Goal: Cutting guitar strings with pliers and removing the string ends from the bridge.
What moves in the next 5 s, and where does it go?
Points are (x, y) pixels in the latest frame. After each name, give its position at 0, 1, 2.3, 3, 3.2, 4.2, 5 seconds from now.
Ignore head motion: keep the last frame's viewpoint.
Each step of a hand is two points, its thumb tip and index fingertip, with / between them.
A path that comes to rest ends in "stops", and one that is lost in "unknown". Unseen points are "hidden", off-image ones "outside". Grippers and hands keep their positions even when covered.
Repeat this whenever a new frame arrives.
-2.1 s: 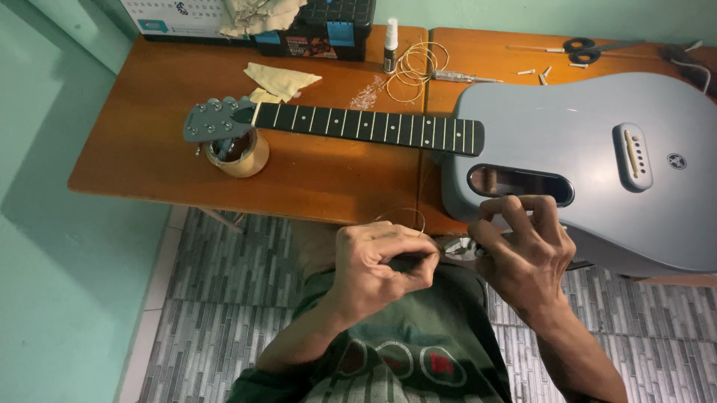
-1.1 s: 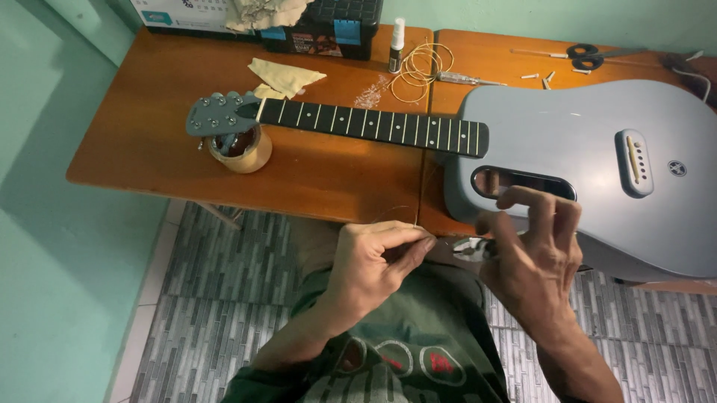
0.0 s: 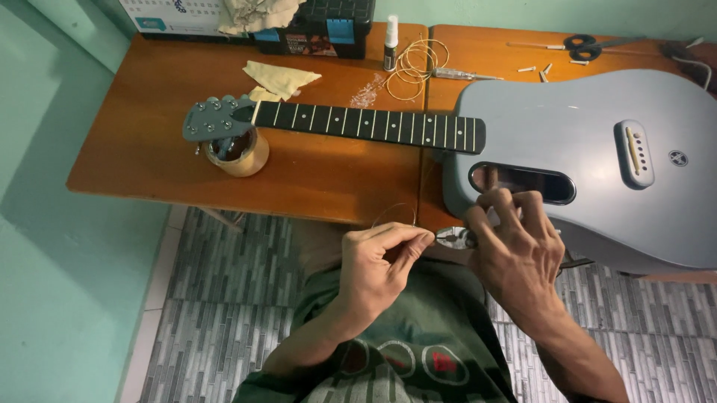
left hand: (430, 232)/(432, 239) (433, 241)/(430, 232) (431, 247)/(430, 246) (431, 249)/(427, 245) stops
right hand: (481, 226)/(474, 230) (494, 239)/(482, 215) (493, 248)/(481, 213) (493, 243)/(480, 222) (495, 239)/(475, 229) (467, 217)/(475, 240) (486, 225)/(473, 229)

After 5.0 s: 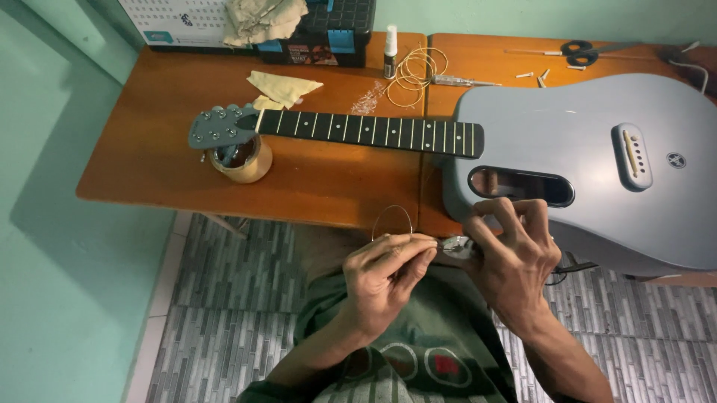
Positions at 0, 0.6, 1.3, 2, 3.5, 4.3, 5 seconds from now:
looped thin guitar string: (392, 227) (390, 223) (388, 222) (407, 241) (412, 239) (401, 244) (401, 244)
left hand: (434, 254)/(434, 243) (434, 246)/(432, 237) (441, 241)/(440, 239) (432, 248)/(432, 255) (440, 248)/(445, 235) (426, 235)/(427, 241) (429, 242)/(426, 238)
right hand: (485, 228)/(473, 231) (498, 223)/(474, 230) (483, 239)/(475, 241) (496, 217)/(479, 222) (487, 229)/(477, 238) (490, 221)/(473, 234) (498, 217)/(482, 216)

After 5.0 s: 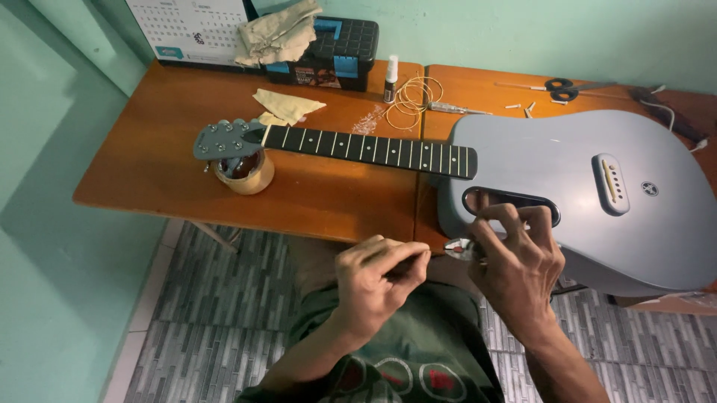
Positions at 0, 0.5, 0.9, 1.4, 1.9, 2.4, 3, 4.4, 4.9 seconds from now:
metal pliers: (468, 250) (486, 257) (470, 253) (473, 259) (473, 262) (477, 265) (476, 267) (474, 264) (468, 267)
looped thin guitar string: (403, 253) (384, 248) (387, 247) (391, 252) (390, 260) (392, 253) (393, 255) (417, 264) (413, 275)
left hand: (429, 251)/(427, 248) (431, 247)/(429, 252) (436, 254)/(435, 253) (445, 260)/(440, 257) (444, 263)/(440, 260) (444, 271)/(447, 270) (444, 270)/(448, 268) (452, 268)/(455, 260) (453, 277)/(446, 263)
right hand: (491, 233)/(476, 232) (498, 239)/(488, 230) (502, 253)/(478, 226) (504, 250)/(481, 246) (501, 248)/(479, 250) (489, 249)/(473, 249) (477, 252)/(475, 254) (494, 246)/(489, 257) (444, 251)/(487, 265)

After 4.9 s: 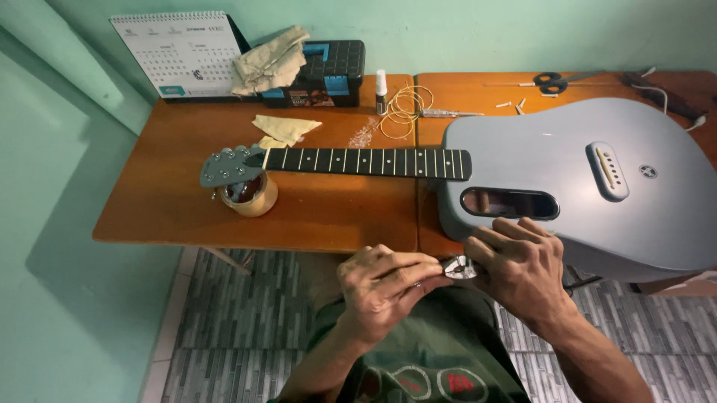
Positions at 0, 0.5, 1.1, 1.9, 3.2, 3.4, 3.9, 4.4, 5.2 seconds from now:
metal pliers: (467, 268) (459, 269) (459, 270) (475, 262) (478, 258) (528, 249) (498, 274) (477, 287) (494, 280)
looped thin guitar string: (412, 280) (407, 282) (408, 282) (405, 248) (410, 265) (414, 268) (411, 265) (419, 263) (421, 264)
left hand: (451, 279)/(442, 266) (440, 280)/(434, 271) (437, 277)/(437, 271) (437, 275)/(440, 264) (441, 265)/(441, 266) (422, 253)/(429, 252) (440, 251)/(440, 247) (444, 257)/(444, 252) (438, 271)/(440, 259)
right hand: (443, 254)/(486, 264) (436, 259)/(487, 265) (449, 241)/(487, 265) (494, 252)/(478, 249) (489, 257)/(484, 251) (496, 240)/(484, 249) (450, 299)/(454, 249) (434, 266)/(439, 258) (450, 279)/(454, 261)

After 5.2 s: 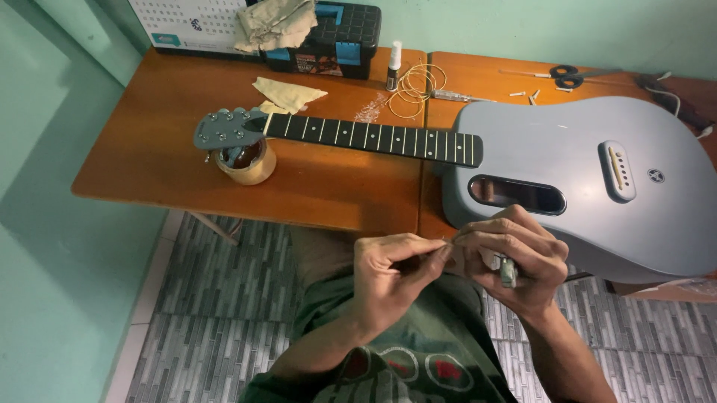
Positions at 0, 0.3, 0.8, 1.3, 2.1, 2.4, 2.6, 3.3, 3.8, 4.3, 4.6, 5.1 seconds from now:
metal pliers: (507, 270) (500, 277) (513, 250) (475, 269) (466, 264) (464, 262) (464, 263) (478, 249) (466, 254) (465, 244) stops
looped thin guitar string: (431, 247) (433, 248) (416, 235) (394, 235) (401, 238) (400, 239) (400, 240) (431, 241) (426, 251) (431, 246) stops
left hand: (448, 256)/(451, 245) (451, 254)/(452, 244) (437, 243)/(435, 239) (446, 249)/(440, 252) (448, 252)/(445, 253) (449, 250)/(446, 252) (451, 247)/(439, 256) (435, 240)/(430, 246) (446, 256)/(446, 256) (448, 249)/(448, 260) (447, 248)/(448, 260) (451, 250)/(451, 265)
right hand: (463, 265)/(465, 247) (461, 246)/(461, 248) (490, 277)/(474, 267) (471, 283)/(480, 294) (471, 280)/(482, 287) (469, 277)/(477, 287) (466, 274)/(483, 292) (457, 245)/(450, 235) (449, 247)/(453, 248) (450, 245)/(464, 231) (451, 237)/(464, 230) (453, 238)/(468, 240)

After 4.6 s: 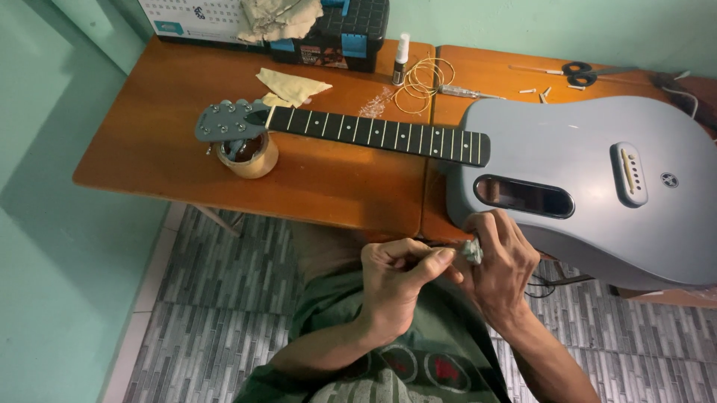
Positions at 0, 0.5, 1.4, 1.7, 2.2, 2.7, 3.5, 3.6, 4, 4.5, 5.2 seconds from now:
metal pliers: (473, 252) (471, 251) (466, 281) (467, 276) (458, 276) (457, 271) (465, 266) (465, 265) (462, 259) (471, 264) (447, 276)
looped thin guitar string: (435, 250) (435, 250) (380, 254) (376, 255) (380, 256) (384, 254) (380, 255) (381, 254) (382, 251) (375, 248) (375, 255)
left hand: (450, 253)/(451, 265) (454, 254)/(454, 270) (426, 268)/(421, 276) (423, 268)/(407, 281) (431, 266)/(413, 273) (432, 263)/(408, 275) (420, 265)/(401, 283) (423, 268)/(402, 281) (422, 270)/(406, 283) (417, 267)/(415, 274) (421, 269)/(412, 276)
right hand: (455, 240)/(469, 233) (457, 242)/(472, 244) (462, 307)/(455, 314) (467, 304)/(458, 303) (458, 302)/(486, 301) (469, 284)/(477, 291) (468, 287)/(493, 289) (465, 277)/(488, 294) (469, 272)/(457, 252) (470, 288)/(477, 295) (452, 303)/(467, 302)

